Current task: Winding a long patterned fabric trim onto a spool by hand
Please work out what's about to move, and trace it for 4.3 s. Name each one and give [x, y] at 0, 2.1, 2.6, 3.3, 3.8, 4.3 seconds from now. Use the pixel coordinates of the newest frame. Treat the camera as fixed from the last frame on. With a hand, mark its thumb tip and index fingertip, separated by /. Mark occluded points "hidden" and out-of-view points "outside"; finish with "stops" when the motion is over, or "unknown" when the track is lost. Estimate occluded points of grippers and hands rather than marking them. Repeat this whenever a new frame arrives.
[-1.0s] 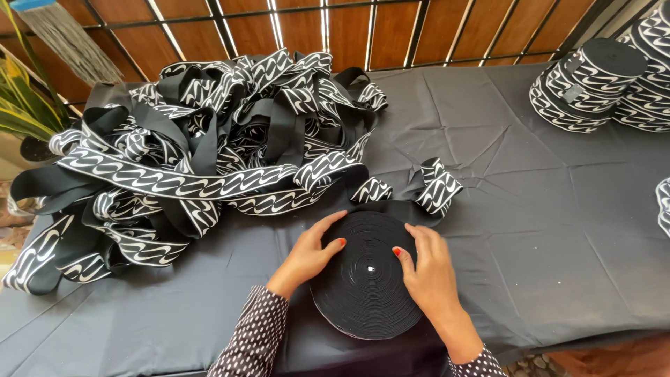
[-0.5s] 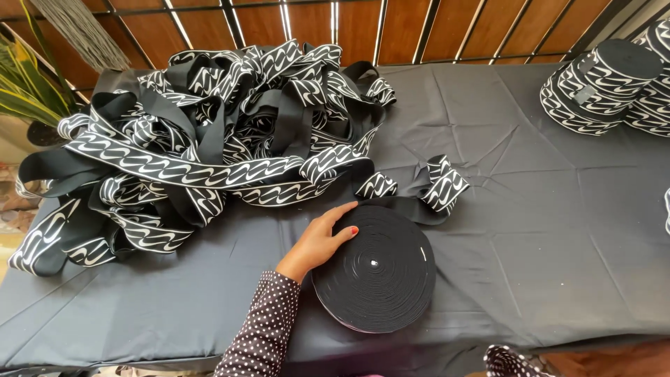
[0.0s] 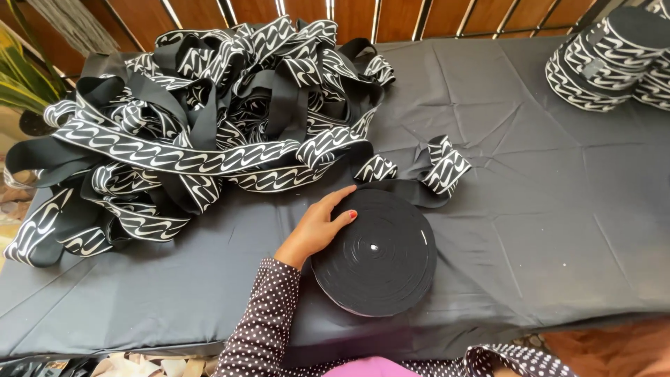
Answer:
large roll of black-and-white patterned trim: [374, 251] [372, 255] [369, 254] [370, 253] [368, 253] [362, 260]

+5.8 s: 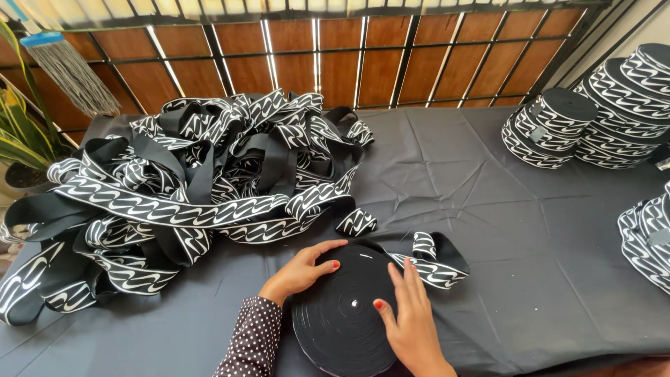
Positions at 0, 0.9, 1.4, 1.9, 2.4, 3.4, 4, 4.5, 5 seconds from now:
left hand: [336, 263]/[347, 242] [334, 262]/[341, 238] [340, 264]/[345, 239] [344, 266]/[350, 240] [343, 266]/[350, 241] [316, 279]/[310, 253] [382, 275]/[379, 251] [363, 267]/[368, 255] [387, 281]/[375, 266]
right hand: [376, 301]/[390, 265] [382, 287]/[400, 256] [367, 275]/[368, 235] [403, 252]/[390, 232] [406, 242]/[408, 240] [393, 288]/[398, 259] [385, 290]/[402, 261] [404, 289]/[389, 257] [424, 268]/[414, 270]

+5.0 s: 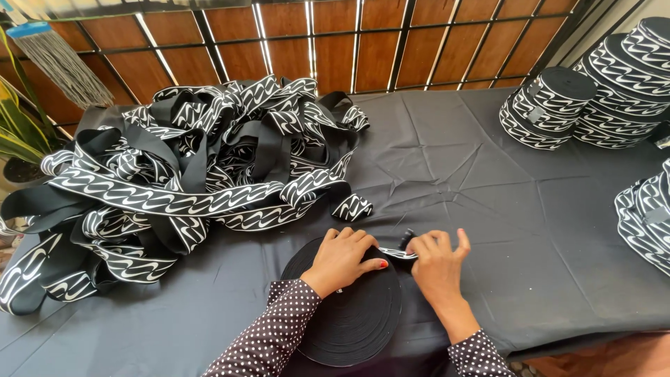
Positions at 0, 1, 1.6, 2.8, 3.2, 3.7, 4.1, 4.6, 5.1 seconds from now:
large roll of black-and-white patterned trim: [340, 296] [341, 295] [339, 292] [335, 284] [345, 279] [345, 278] [346, 281] [374, 274] [491, 238]
left hand: [385, 264]/[373, 250] [383, 258]/[385, 244] [381, 256]/[383, 244] [290, 261]/[285, 240] [310, 282]/[291, 260] [322, 289]/[294, 264] [322, 291]/[295, 267] [359, 300]/[328, 270] [405, 371]/[400, 303]
right hand: [422, 252]/[413, 254] [437, 325]/[414, 319] [401, 344]/[398, 317] [372, 355]/[396, 313] [386, 307]/[408, 279] [386, 297]/[401, 271] [390, 295]/[404, 273] [408, 282]/[433, 254] [526, 254]/[558, 248]

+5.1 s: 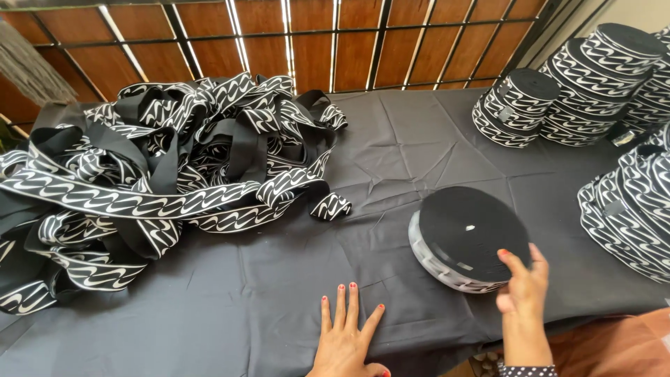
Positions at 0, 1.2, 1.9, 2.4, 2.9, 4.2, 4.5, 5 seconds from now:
large roll of black-and-white patterned trim: [469, 236] [543, 186] [549, 175] [550, 170] [549, 171] [539, 173] stops
loose black-and-white patterned trim with a curled end: [332, 207] [332, 207] [332, 207] [332, 207] [332, 207] [312, 275] [314, 277] [317, 290]
left hand: [390, 372]/[382, 305] [383, 365]/[386, 305] [391, 361]/[386, 305] [384, 363]/[387, 308] [383, 366]/[387, 309] [288, 286]/[296, 263] [312, 259]/[311, 233] [304, 241]/[302, 225]
right hand: [503, 250]/[532, 243] [536, 206]/[596, 203] [523, 203]/[571, 188] [526, 197]/[563, 183] [525, 197]/[567, 184] [332, 281]/[304, 282] [324, 276]/[330, 239] [322, 286]/[321, 267]

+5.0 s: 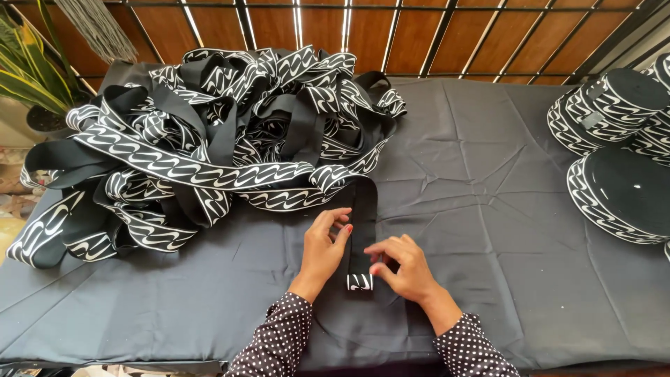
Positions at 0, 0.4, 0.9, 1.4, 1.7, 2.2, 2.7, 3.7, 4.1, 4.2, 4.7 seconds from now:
loose black-and-white patterned trim with a curled end: [360, 279] [392, 237] [372, 244] [372, 246] [373, 246] [376, 248] [376, 247] [378, 243] [380, 243] stops
left hand: [349, 226]/[350, 209] [353, 225]/[358, 222] [367, 233]/[375, 238] [357, 230]/[374, 230] [357, 234]/[374, 229] [361, 248]/[374, 235] [361, 249]/[374, 236] [366, 244]/[373, 237] [374, 242]/[374, 245] stops
right hand: [365, 275]/[365, 255] [391, 245]/[394, 236] [374, 258]/[376, 239] [375, 249]/[375, 237] [376, 251]/[376, 240] [378, 253]/[379, 245] [378, 250]/[379, 243] [381, 247]/[383, 240] [388, 244]/[387, 236] [387, 244]/[388, 235] [380, 244]/[384, 235]

